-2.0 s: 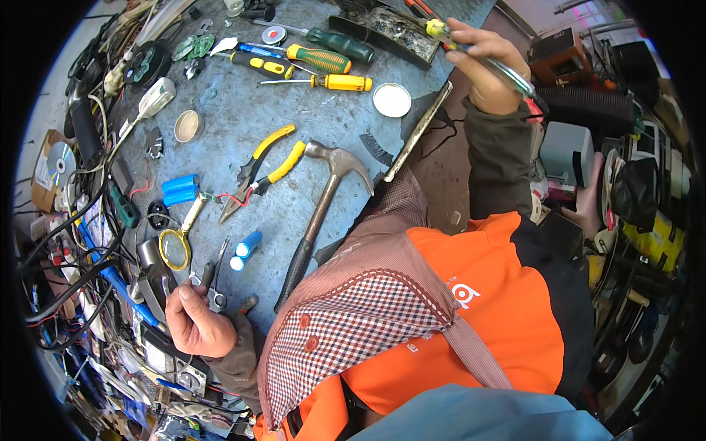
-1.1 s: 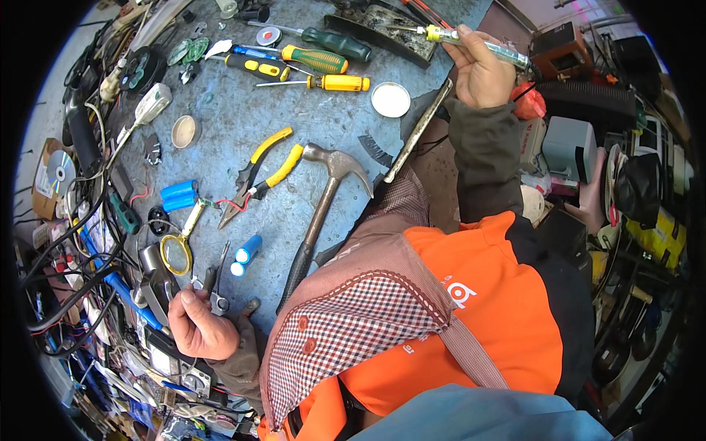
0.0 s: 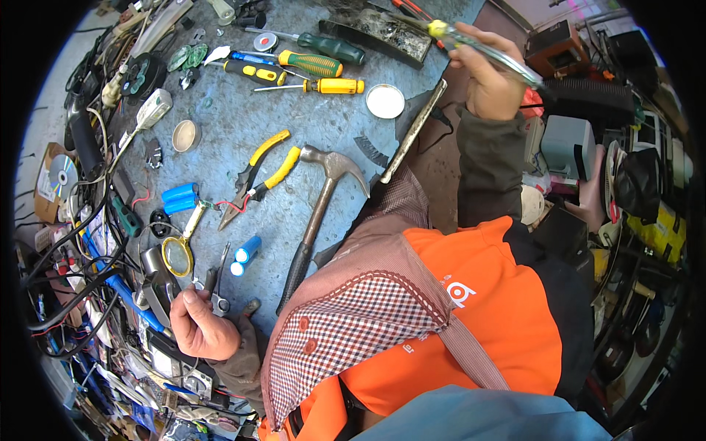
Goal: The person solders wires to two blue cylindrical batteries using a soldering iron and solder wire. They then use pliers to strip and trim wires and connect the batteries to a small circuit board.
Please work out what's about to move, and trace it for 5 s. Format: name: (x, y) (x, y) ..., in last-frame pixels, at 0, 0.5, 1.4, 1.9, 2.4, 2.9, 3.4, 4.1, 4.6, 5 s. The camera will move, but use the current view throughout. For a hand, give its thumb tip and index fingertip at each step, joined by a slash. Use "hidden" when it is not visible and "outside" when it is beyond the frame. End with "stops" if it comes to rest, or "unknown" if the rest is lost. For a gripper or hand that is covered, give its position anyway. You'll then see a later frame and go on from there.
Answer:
soldering iron with clear handle and yellow collar: (463, 41) (492, 52) (484, 52) (489, 63) (484, 66) (479, 65) (475, 57) (472, 56) (492, 56) (459, 81)
length of silver solder wire: (190, 286) (188, 287) (192, 285) (191, 283) (194, 282) (194, 280) (194, 280) (195, 279) (199, 280) (197, 352)
left hand: (186, 294)/(190, 287) (184, 294)/(189, 287) (187, 292)/(191, 286) (189, 290)/(190, 282) (190, 289)/(191, 281) (193, 287)/(193, 283) (195, 288)/(194, 283) (196, 288)/(194, 281) (200, 286)/(199, 281) (236, 270)/(184, 243)
right hand: (466, 44)/(472, 37) (514, 52)/(501, 52) (508, 57)/(498, 51) (498, 56)/(504, 56) (473, 58)/(488, 53) (467, 63)/(480, 56) (461, 54)/(470, 45) (456, 53)/(463, 42) (511, 66)/(512, 49) (473, 100)/(473, 74)

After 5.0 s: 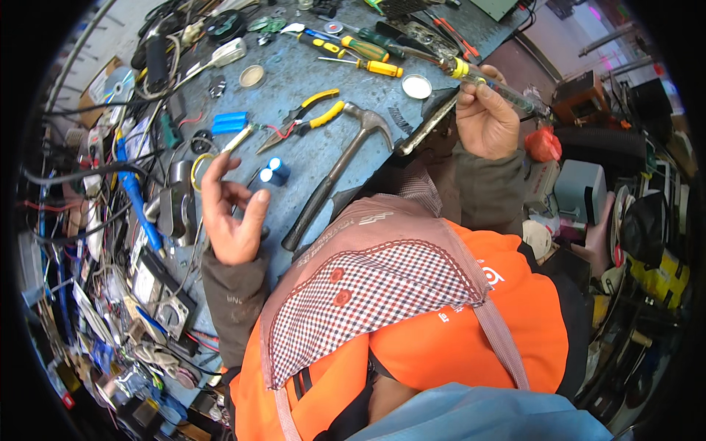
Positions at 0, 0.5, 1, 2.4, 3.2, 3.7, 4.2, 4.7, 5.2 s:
soldering iron with clear handle and yellow collar: (474, 75) (418, 93) (383, 135) (363, 148) stops
left hand: (262, 193)/(225, 154) (291, 190)/(257, 151) (299, 175)/(275, 156) (296, 175)/(283, 162) stops
right hand: (484, 89)/(485, 71) (438, 81)/(428, 87) (397, 131)/(399, 120) (372, 151)/(378, 129) (371, 143)/(375, 127) stops

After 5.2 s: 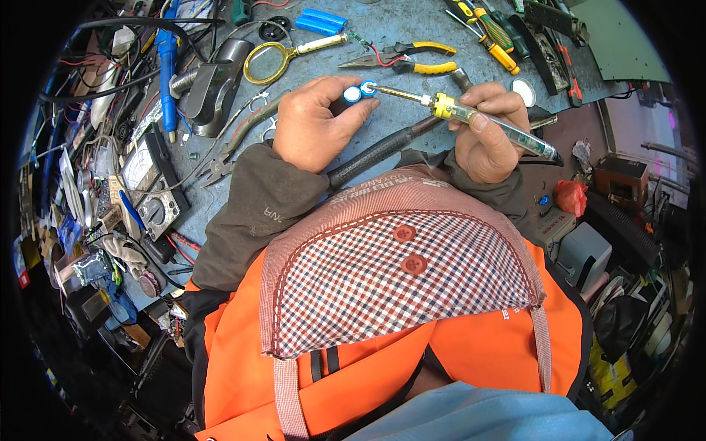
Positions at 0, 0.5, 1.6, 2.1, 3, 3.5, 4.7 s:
soldering iron with clear handle and yellow collar: (466, 114) (465, 113) (465, 114) (470, 113) (465, 113) (468, 113) (592, 131)
pair of blue cylindrical batteries: (359, 94) (358, 94) (359, 94) (359, 94) (359, 93) (358, 93) (335, 100)
left hand: (371, 106)/(363, 86) (371, 106)/(363, 85) (371, 106)/(364, 84) (372, 106)/(365, 84) (372, 106)/(364, 85) (372, 105)/(365, 84) (345, 111)/(340, 87)
right hand: (478, 118)/(486, 105) (478, 118)/(486, 106) (479, 117)/(485, 105) (484, 117)/(490, 106) (480, 117)/(486, 105) (485, 118)/(490, 105) (600, 129)/(601, 135)

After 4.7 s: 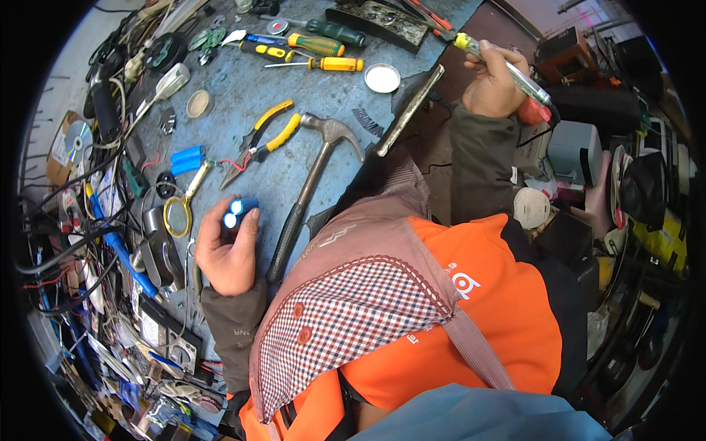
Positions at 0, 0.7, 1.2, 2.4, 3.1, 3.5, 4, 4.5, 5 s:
soldering iron with clear handle and yellow collar: (481, 52) (474, 49) (477, 49) (473, 48) (470, 47) (458, 30) (445, 9) (439, 2) (449, 31)
left hand: (251, 214)/(235, 199) (248, 224)/(236, 210) (246, 226)/(234, 213) (241, 226)/(228, 214) (242, 226)/(229, 214) (246, 224)/(233, 212) (248, 223)/(235, 210) (249, 220)/(236, 208) (259, 204)/(242, 195)
right hand: (486, 44)/(493, 48) (466, 34)/(471, 38) (471, 36)/(476, 40) (466, 36)/(472, 40) (466, 36)/(471, 39) (448, 16)/(454, 22) outside/(445, 4) outside/(439, 2) (481, 34)/(472, 25)

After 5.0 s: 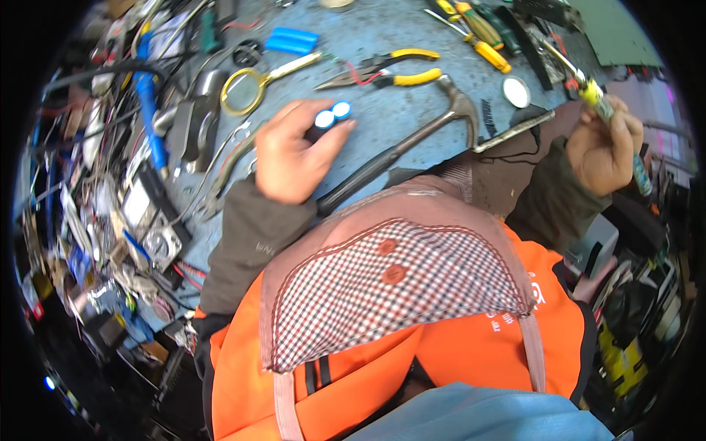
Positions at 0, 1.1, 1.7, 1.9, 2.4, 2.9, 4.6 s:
soldering iron with clear handle and yellow collar: (596, 99) (430, 126) (432, 127) (432, 127) (432, 128) (447, 123) (445, 123)
right hand: (615, 119)/(614, 109) (449, 128)/(457, 113) (452, 127)/(459, 112) unknown

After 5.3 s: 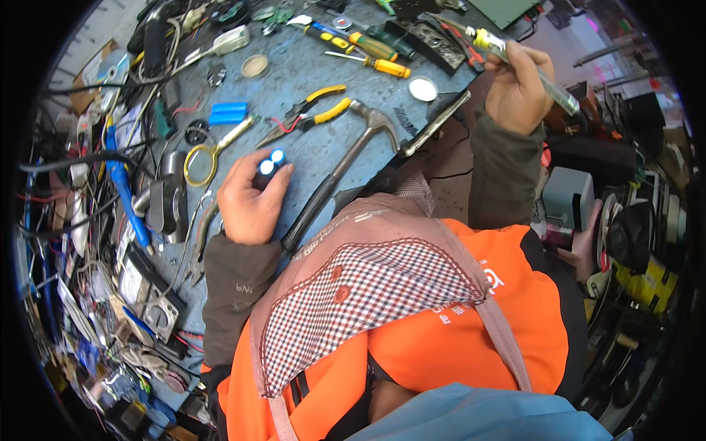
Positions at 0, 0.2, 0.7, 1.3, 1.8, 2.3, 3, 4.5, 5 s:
soldering iron with clear handle and yellow collar: (500, 51) (508, 28) (488, 8) (476, 17) stops
pair of blue cylindrical batteries: (270, 166) (269, 166) (277, 164) (264, 158) (270, 164) (283, 159) (301, 137) (284, 142) (275, 157)
left hand: (287, 168)/(271, 153) (287, 168)/(270, 152) (292, 167)/(275, 151) (267, 161)/(253, 150) (278, 172)/(264, 157) (288, 176)/(280, 154) (309, 158)/(295, 138) (290, 157)/(278, 142) (291, 164)/(278, 144)
right hand: (517, 47)/(517, 48) (512, 18)/(518, 24) outside (446, 49)/(434, 38) (287, 161)/(277, 146) (289, 168)/(277, 153) (304, 137)/(290, 115) unknown

